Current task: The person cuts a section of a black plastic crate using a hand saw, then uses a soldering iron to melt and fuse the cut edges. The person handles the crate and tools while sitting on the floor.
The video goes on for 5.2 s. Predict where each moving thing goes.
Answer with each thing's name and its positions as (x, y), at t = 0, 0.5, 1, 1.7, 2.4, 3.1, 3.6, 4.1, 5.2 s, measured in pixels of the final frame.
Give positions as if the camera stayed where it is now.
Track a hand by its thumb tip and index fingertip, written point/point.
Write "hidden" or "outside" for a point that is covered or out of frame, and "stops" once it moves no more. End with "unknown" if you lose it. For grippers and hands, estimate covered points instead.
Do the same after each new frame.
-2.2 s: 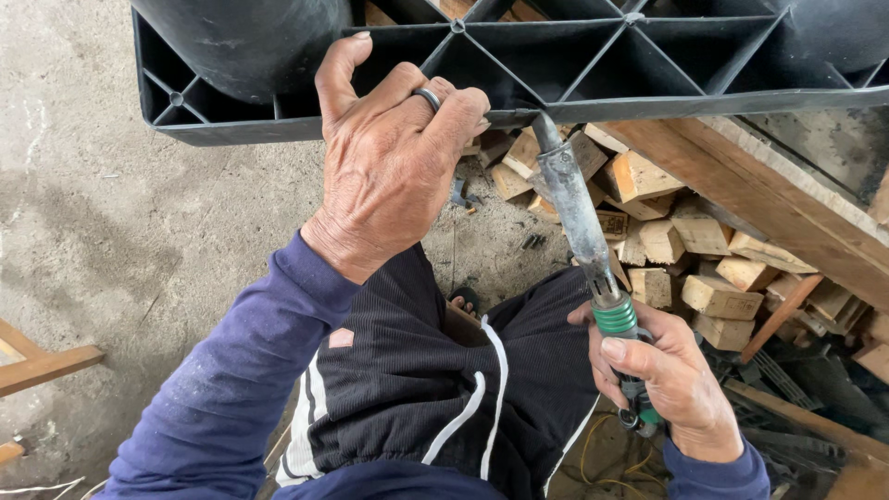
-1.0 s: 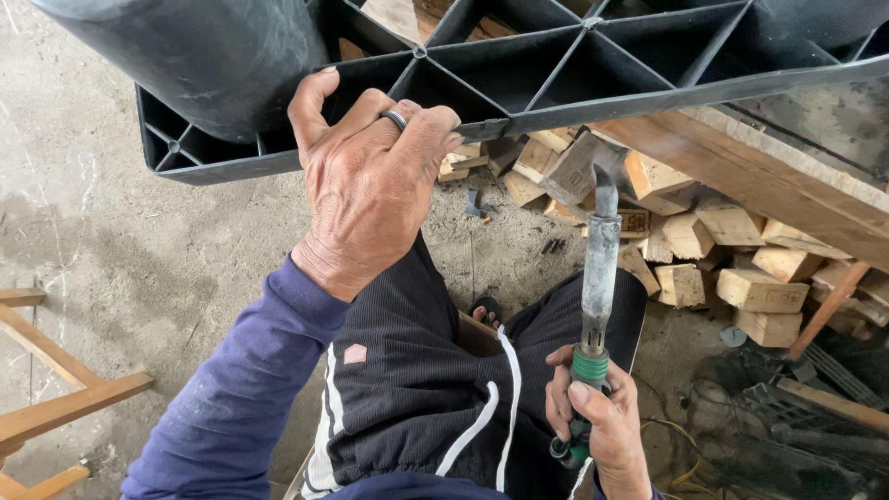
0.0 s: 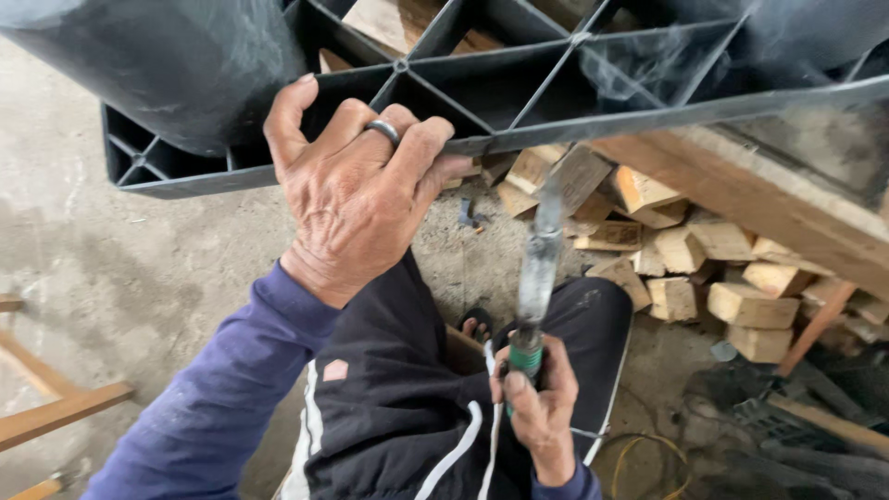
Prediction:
soldering iron with green handle: (535, 292) (512, 277) (511, 273) (508, 264) (507, 258) (509, 264) (505, 264) (520, 260) (502, 262)
left hand: (454, 158)/(432, 137) (453, 157)/(419, 150) (448, 160)/(417, 154) (440, 154)/(432, 133) (448, 162)/(443, 143) (450, 157)/(440, 142) (448, 162)/(438, 149) (487, 97)/(431, 132) (451, 168)/(454, 145)
right hand: (514, 372)/(517, 337) (512, 355)/(510, 322) (511, 350)/(507, 320) (511, 327)/(511, 295) (508, 320)/(508, 291) (513, 332)/(504, 318) (512, 330)/(502, 316) (517, 323)/(509, 299) (504, 323)/(505, 290)

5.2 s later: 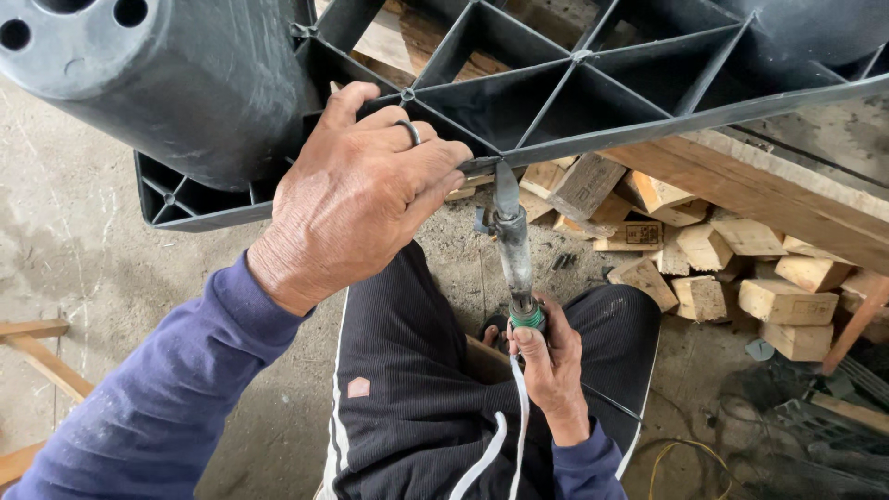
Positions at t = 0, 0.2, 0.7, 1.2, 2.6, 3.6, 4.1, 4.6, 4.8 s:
left hand: (458, 179)/(461, 156) (458, 182)/(460, 157) (458, 182)/(457, 157) (454, 178)/(448, 157) (454, 181)/(440, 163) (454, 181)/(442, 161) (460, 173)/(438, 161) (456, 182)/(448, 146) (457, 176)/(441, 159)
right hand: (520, 329)/(521, 296) (521, 328)/(523, 294) (520, 326)/(519, 293) (530, 341)/(527, 316) (524, 337)/(520, 322) (511, 309)/(517, 288) (509, 299)/(510, 284) (526, 322)/(516, 317) (523, 322)/(515, 318)

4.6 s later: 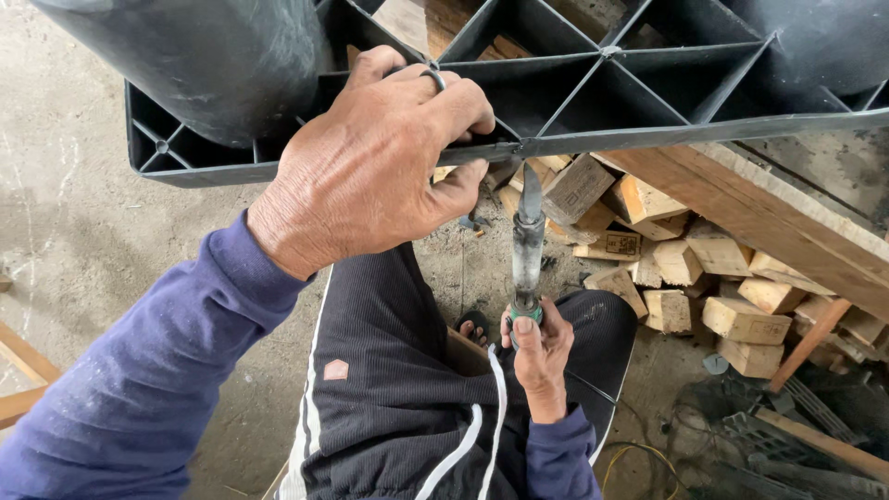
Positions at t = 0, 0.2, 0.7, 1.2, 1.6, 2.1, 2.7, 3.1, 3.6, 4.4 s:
soldering iron with green handle: (526, 268) (523, 263) (517, 257) (516, 255) (516, 253) (516, 253) (517, 251) (529, 266) (519, 261) (513, 254)

